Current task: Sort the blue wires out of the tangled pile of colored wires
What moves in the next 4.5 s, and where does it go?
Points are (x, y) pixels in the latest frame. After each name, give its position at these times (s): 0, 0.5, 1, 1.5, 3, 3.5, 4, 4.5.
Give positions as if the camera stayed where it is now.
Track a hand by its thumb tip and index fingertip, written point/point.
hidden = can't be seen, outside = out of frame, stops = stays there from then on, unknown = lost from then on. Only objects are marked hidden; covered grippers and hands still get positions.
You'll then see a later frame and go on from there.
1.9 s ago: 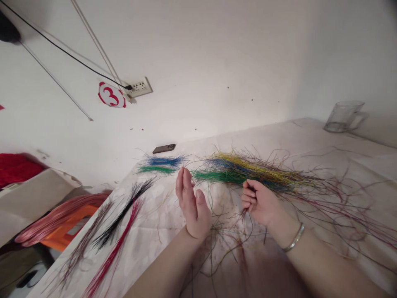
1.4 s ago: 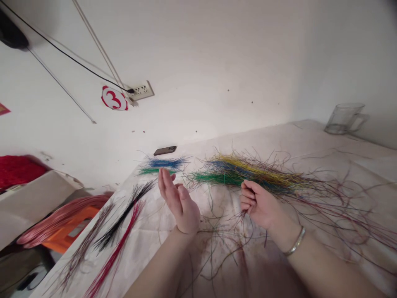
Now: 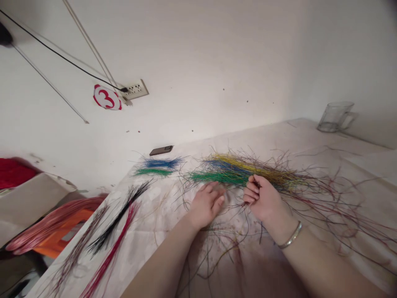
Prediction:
tangled pile of colored wires: (246, 172) (246, 172) (248, 169) (248, 170) (246, 170) (246, 162) (242, 170) (233, 175)
left hand: (223, 198)/(227, 192) (233, 206)/(229, 193) (224, 184)/(228, 170) (223, 173)/(222, 167) (232, 190)/(230, 170) (222, 165)/(216, 165) (211, 172)/(210, 170) (235, 221)/(235, 208)
right hand: (250, 177)/(255, 181) (245, 180)/(249, 185) (246, 182)/(249, 186) (244, 182)/(247, 186) (249, 179)/(248, 183) (248, 181)/(248, 183) (245, 180)/(245, 185) (244, 177)/(244, 181)

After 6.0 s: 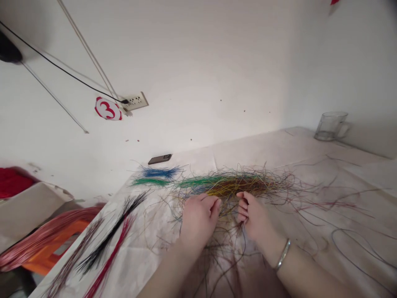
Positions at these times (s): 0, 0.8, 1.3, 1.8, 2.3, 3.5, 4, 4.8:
small bunch of thin dark wires: (243, 216) (245, 217) (244, 218) (244, 218) (243, 218) (241, 221) (238, 227) (238, 226)
left hand: (217, 199)/(219, 204) (213, 204)/(211, 202) (212, 199)/(214, 193) (224, 211)/(222, 215) (235, 222)/(233, 219) (216, 200)/(213, 211) (213, 199)/(213, 186) (214, 199)/(217, 186)
right hand: (242, 192)/(240, 196) (245, 193)/(245, 198) (243, 195)/(244, 200) (242, 194)/(244, 199) (239, 195)/(239, 194) (236, 198)/(237, 199) (229, 204)/(232, 208) (230, 202)/(230, 204)

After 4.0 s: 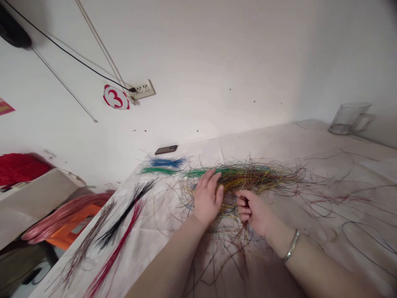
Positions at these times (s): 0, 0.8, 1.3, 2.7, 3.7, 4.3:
small bunch of thin dark wires: (244, 214) (244, 214) (247, 210) (252, 201) (254, 202) (259, 199)
left hand: (221, 187)/(221, 175) (222, 187)/(224, 176) (205, 184)/(194, 168) (243, 210)/(257, 206) (213, 184)/(217, 182) (214, 185)/(213, 177)
right hand: (236, 193)/(239, 196) (237, 191)/(237, 193) (241, 187)/(238, 189) (253, 176)/(247, 182) (256, 175)/(254, 181) (264, 172)/(260, 179)

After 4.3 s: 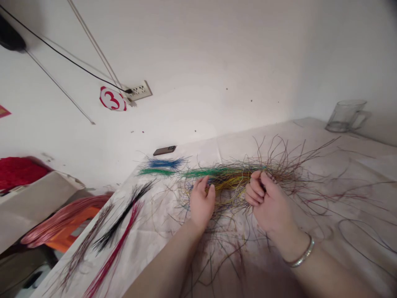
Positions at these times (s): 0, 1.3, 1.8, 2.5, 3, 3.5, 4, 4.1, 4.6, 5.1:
small bunch of thin dark wires: (255, 199) (248, 201) (247, 205) (245, 208) stops
left hand: (211, 185)/(210, 177) (242, 213)/(251, 212) (224, 195)/(225, 183) (226, 193)/(229, 191) (229, 199)/(235, 190) (222, 191)/(228, 181) (230, 199)/(233, 188) (230, 199)/(233, 186) (225, 192)/(230, 182) (219, 190)/(224, 179)
right hand: (259, 172)/(255, 179) (246, 177)/(246, 185) (245, 180)/(246, 187) (242, 185)/(244, 190) (245, 185)/(247, 189) (245, 185)/(247, 190) (243, 186)/(244, 191) stops

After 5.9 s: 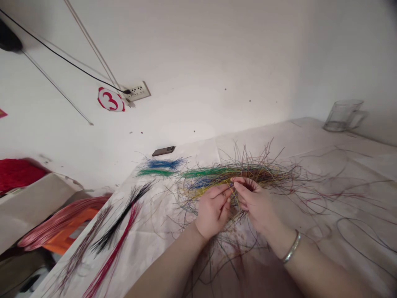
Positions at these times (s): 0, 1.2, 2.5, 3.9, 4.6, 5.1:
small bunch of thin dark wires: (244, 205) (258, 199) (244, 207) (254, 202) (252, 204) (251, 204)
left hand: (229, 201)/(237, 190) (213, 188)/(219, 185) (233, 199)/(233, 211) (225, 199)/(222, 200) (226, 200)/(227, 202) (222, 198)/(228, 198)
right hand: (234, 183)/(235, 183) (253, 174)/(257, 179) (230, 185)/(231, 191) (254, 180)/(253, 184) (250, 180)/(252, 185) (248, 181)/(251, 185)

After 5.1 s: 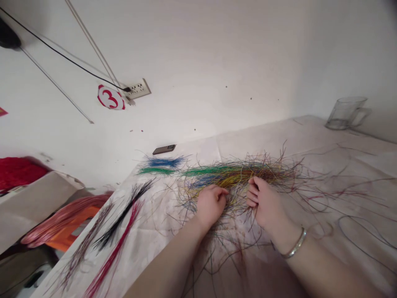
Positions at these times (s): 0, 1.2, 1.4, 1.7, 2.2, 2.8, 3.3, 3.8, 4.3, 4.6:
small bunch of thin dark wires: (252, 202) (250, 204) (249, 204) (246, 206) (242, 207) (254, 198) (251, 197) (255, 196) (256, 196) (261, 196)
left hand: (223, 196)/(229, 196) (226, 195)/(227, 198) (224, 193)/(224, 196) (223, 192)/(225, 193) (227, 196)/(229, 198) (227, 197)/(230, 194) (230, 196)/(233, 191) (246, 212)/(250, 204) (250, 226)/(247, 232) (228, 196)/(227, 208)
right hand: (250, 179)/(252, 184) (247, 181)/(249, 186) (244, 182)/(245, 187) (240, 181)/(241, 188) (231, 191)/(230, 189) (255, 170)/(250, 181) (255, 169)/(251, 184) (260, 166)/(258, 179) (260, 165)/(260, 177) (265, 165)/(267, 174)

